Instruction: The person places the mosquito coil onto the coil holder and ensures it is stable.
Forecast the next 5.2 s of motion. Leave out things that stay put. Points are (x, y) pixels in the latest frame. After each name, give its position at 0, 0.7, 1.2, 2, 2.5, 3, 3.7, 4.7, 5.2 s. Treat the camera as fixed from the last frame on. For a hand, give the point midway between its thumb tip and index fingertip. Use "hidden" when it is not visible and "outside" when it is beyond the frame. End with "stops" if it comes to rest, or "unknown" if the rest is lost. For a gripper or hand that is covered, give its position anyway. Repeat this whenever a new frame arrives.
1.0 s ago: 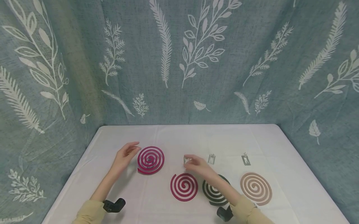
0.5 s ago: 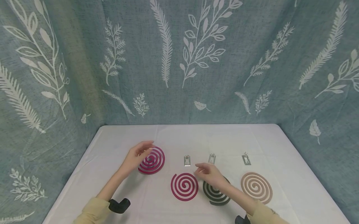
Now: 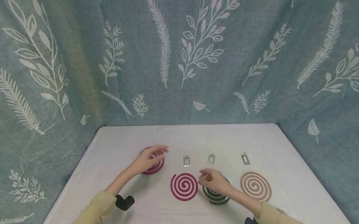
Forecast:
magenta mosquito coil: (184, 186) (184, 186) (184, 186) (184, 181) (184, 181) (184, 181) (184, 173) (183, 152) (185, 143)
left hand: (160, 151) (172, 171) (171, 178) (170, 177) (171, 178) (170, 178) (169, 171) (166, 152) (168, 143)
right hand: (191, 175) (190, 182) (187, 185) (188, 178) (187, 179) (185, 178) (186, 170) (188, 149) (190, 142)

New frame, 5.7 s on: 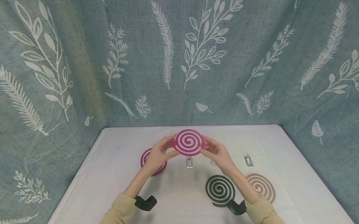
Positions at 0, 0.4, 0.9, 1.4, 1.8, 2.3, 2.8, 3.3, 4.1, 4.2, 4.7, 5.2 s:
magenta mosquito coil: (189, 142) (190, 139) (190, 139) (190, 141) (190, 145) (190, 147) (189, 150) (190, 153) (190, 155) stops
left hand: (171, 142) (171, 141) (172, 142) (172, 143) (173, 146) (173, 149) (172, 152) (173, 155) (173, 157) stops
right hand: (193, 142) (194, 140) (194, 140) (194, 141) (193, 144) (192, 147) (192, 150) (192, 153) (192, 155) stops

